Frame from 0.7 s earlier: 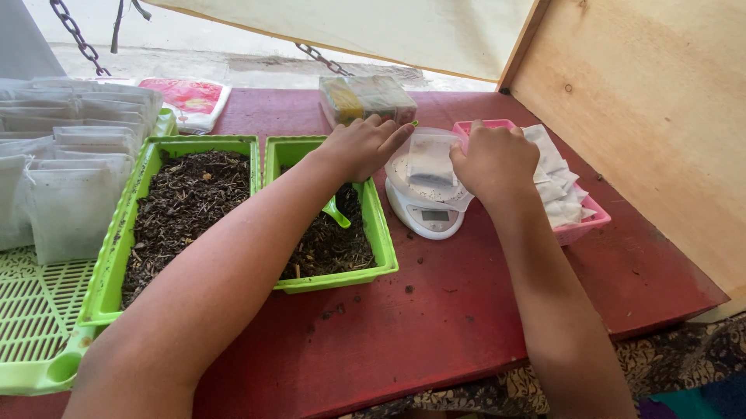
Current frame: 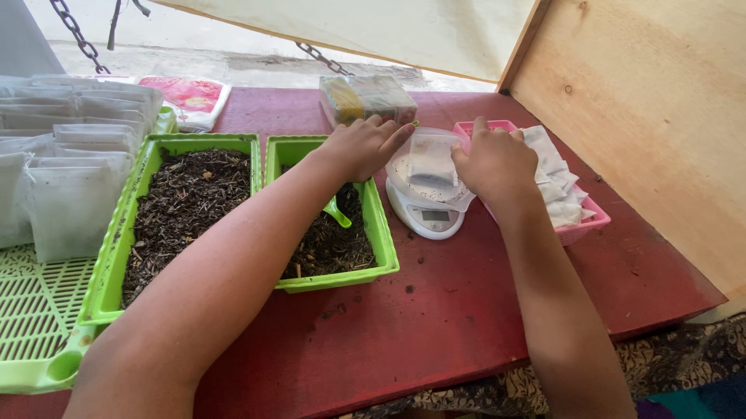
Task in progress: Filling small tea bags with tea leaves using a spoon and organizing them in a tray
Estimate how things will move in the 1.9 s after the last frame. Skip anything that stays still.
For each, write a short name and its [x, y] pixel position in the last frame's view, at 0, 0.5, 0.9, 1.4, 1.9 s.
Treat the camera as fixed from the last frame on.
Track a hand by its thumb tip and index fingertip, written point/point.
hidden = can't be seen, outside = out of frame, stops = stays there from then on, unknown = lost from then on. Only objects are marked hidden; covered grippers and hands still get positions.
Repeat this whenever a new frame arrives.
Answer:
left hand: [413, 126]/[394, 139] [413, 128]/[394, 140] [415, 128]/[395, 140] [418, 127]/[397, 139] [419, 122]/[408, 125]
right hand: [457, 145]/[480, 132] [455, 139]/[481, 132] [451, 137]/[479, 137] [452, 140]/[480, 133] [435, 138]/[455, 140]

